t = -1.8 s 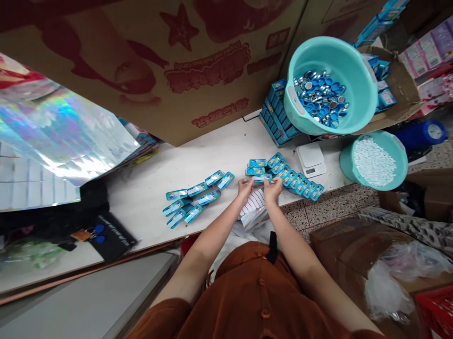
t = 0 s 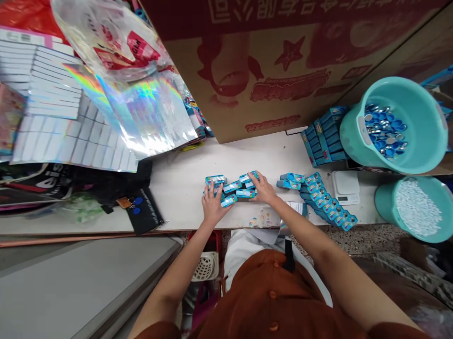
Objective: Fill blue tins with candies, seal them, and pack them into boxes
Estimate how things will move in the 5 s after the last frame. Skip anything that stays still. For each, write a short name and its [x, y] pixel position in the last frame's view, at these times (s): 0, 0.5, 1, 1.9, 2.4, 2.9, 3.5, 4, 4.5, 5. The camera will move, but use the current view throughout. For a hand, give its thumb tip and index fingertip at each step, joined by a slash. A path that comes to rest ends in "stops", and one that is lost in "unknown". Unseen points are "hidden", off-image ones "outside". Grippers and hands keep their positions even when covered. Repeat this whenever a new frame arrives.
small blue candy tin: [246, 193] [239, 173] [257, 179] stops
holographic sticker sheet: [292, 217] [292, 217] [304, 219] [292, 231] [279, 233] [276, 239] [278, 236] [275, 226] [279, 211] [279, 211]
pile of closed blue tins: [228, 189] [225, 169] stops
clear seal sticker strip: hidden hidden hidden hidden hidden hidden [307, 234] [320, 226] [301, 204] [289, 187]
left hand: [233, 203]/[222, 184] [234, 187]/[221, 166] [319, 224]/[318, 202] [310, 229]/[303, 227] [306, 234]/[302, 233] [303, 236]/[299, 235] [301, 228]/[297, 228] [284, 207]/[286, 201] [291, 198]/[291, 200] [284, 182]/[280, 184]
right hand: [250, 200]/[248, 173] [244, 178]/[251, 157] [325, 220]/[321, 212] [333, 240]/[324, 235] [319, 237]/[318, 222] [311, 245]/[304, 234] [314, 240]/[305, 235] [333, 230]/[328, 229] [314, 208]/[311, 209] [299, 187]/[296, 188]

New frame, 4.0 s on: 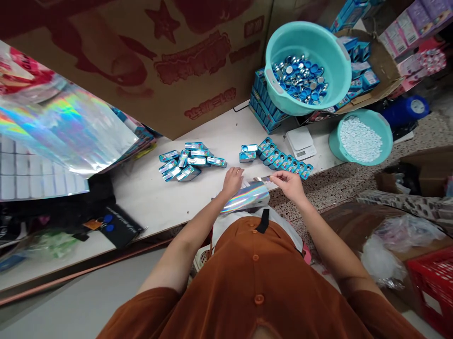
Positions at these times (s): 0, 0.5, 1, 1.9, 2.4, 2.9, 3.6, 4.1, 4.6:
small blue candy tin: [248, 156] [248, 156] [248, 156] [244, 157] [245, 157] [246, 157] [247, 156] [248, 167] [206, 179]
holographic sticker sheet: [245, 197] [245, 183] [245, 183] [245, 183] [245, 183] [245, 183] [248, 185] [247, 188] [245, 191]
clear seal sticker strip: [263, 179] [250, 168] [243, 157] [244, 156] [245, 156] [245, 156] hidden hidden hidden
left hand: [243, 176]/[245, 171] [238, 165]/[245, 168] [236, 155]/[235, 158] [234, 155]/[236, 156] [236, 155]/[237, 156] [237, 155]/[235, 154] [246, 162]/[241, 153] [244, 172]/[244, 167] [204, 185]/[199, 177]
right hand: [271, 177]/[271, 179] [257, 166]/[259, 169] [250, 155]/[251, 156] [250, 153]/[249, 156] [250, 154]/[250, 157] [250, 154]/[254, 153] [260, 173]/[263, 166] unknown

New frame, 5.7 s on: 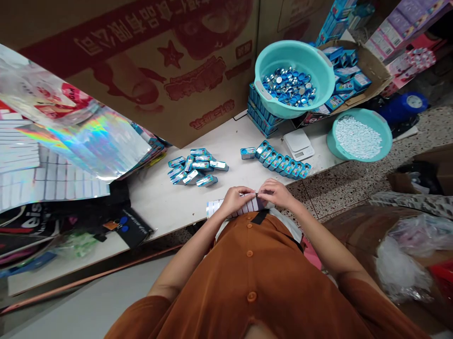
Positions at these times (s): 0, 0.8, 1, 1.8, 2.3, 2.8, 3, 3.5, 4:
holographic sticker sheet: [237, 205] [238, 206] [238, 206] [239, 183] stops
clear seal sticker strip: hidden hidden [257, 190] [264, 172] [254, 162] [253, 163] [254, 163] [243, 154] [243, 152]
left hand: [255, 195]/[255, 195] [256, 193]/[255, 194] [255, 191]/[255, 194] [245, 169]/[249, 170] [245, 163]/[247, 163] [242, 162]/[243, 163] [248, 163]/[248, 165] [238, 151]/[238, 154] [236, 150]/[237, 153]
right hand: [258, 196]/[258, 196] [260, 198]/[255, 194] [261, 197]/[255, 194] [270, 168]/[270, 169] [262, 161]/[261, 161] [265, 160]/[263, 162] [261, 161]/[260, 162] [250, 150]/[250, 151] [250, 149]/[249, 150]

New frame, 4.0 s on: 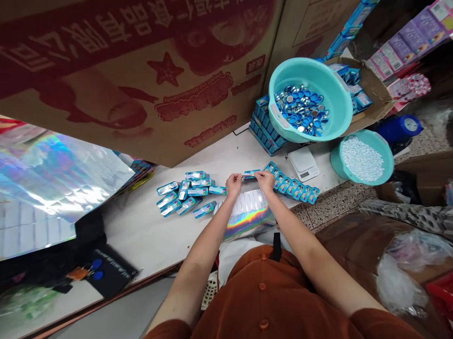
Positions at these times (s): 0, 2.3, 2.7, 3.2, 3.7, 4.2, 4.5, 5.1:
small blue candy tin: [251, 174] [254, 174] [239, 183] [226, 181] [219, 184] stops
holographic sticker sheet: [245, 213] [241, 214] [241, 220] [253, 218] [252, 220] [256, 241] [251, 254] [245, 233]
left hand: [241, 174]/[241, 176] [250, 183]/[253, 175] [237, 188]/[240, 183] [226, 186]/[223, 177] [236, 201]/[235, 188] [269, 248]/[267, 230] [265, 250]/[265, 244] [253, 209]/[252, 206]
right hand: [256, 173]/[255, 173] [264, 199]/[265, 192] [263, 215]/[262, 212] [276, 219]/[273, 215] [272, 224]/[270, 220] [282, 261]/[279, 257] [281, 283]/[281, 283] [303, 237]/[301, 229]

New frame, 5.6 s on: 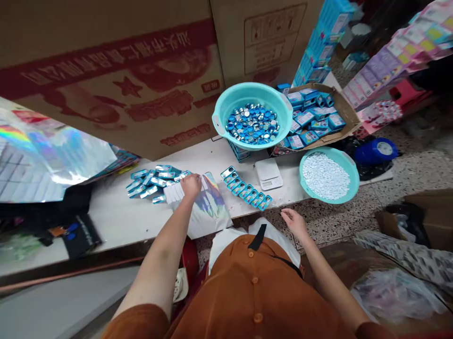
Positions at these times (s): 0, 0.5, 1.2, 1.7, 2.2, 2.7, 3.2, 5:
holographic sticker sheet: [200, 204] [203, 208] [200, 208] [196, 204] [192, 200] [184, 194] stops
row of open blue tins: [246, 190] [246, 190] [246, 190] [246, 190] [246, 190] [246, 192] [237, 189] [238, 184]
left hand: [201, 178]/[201, 177] [199, 187]/[199, 186] [200, 186]/[200, 185] [209, 183]/[211, 183] [202, 171]/[202, 172] [233, 173]/[229, 170] [218, 184]/[213, 179] [223, 172]/[228, 169]
right hand: [283, 213]/[282, 212] [280, 216]/[278, 216] [282, 218]/[280, 218] [283, 214]/[280, 214] [277, 214]/[277, 211] [261, 205]/[264, 201] [257, 199]/[259, 193] [257, 187]/[256, 187]

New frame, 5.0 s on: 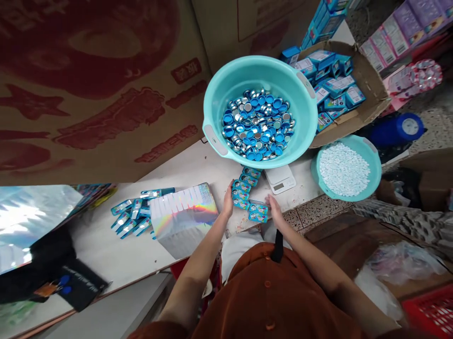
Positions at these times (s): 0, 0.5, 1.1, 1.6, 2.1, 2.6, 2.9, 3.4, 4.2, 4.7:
row of open blue tins: [247, 194] [252, 195] [253, 199] [253, 199] [251, 204] stops
handful of blue metal lids: hidden hidden hidden hidden hidden hidden [252, 144] [261, 150] [258, 227] [246, 222]
left hand: [228, 185]/[232, 179] [239, 188]/[237, 181] [242, 192]/[241, 187] [241, 168]/[245, 165] [237, 183]/[234, 179] [254, 155]/[247, 144] [269, 149]/[261, 140] [269, 151]/[267, 148] [265, 227]/[263, 227] [251, 227]/[250, 221]
right hand: [271, 196]/[267, 193] [278, 197]/[265, 201] [267, 200]/[263, 203] [261, 164]/[261, 158] [249, 171]/[244, 169] [273, 186]/[269, 180] [287, 199]/[282, 192] [292, 207]/[284, 201] [273, 220]/[268, 211] [249, 222]/[246, 215]

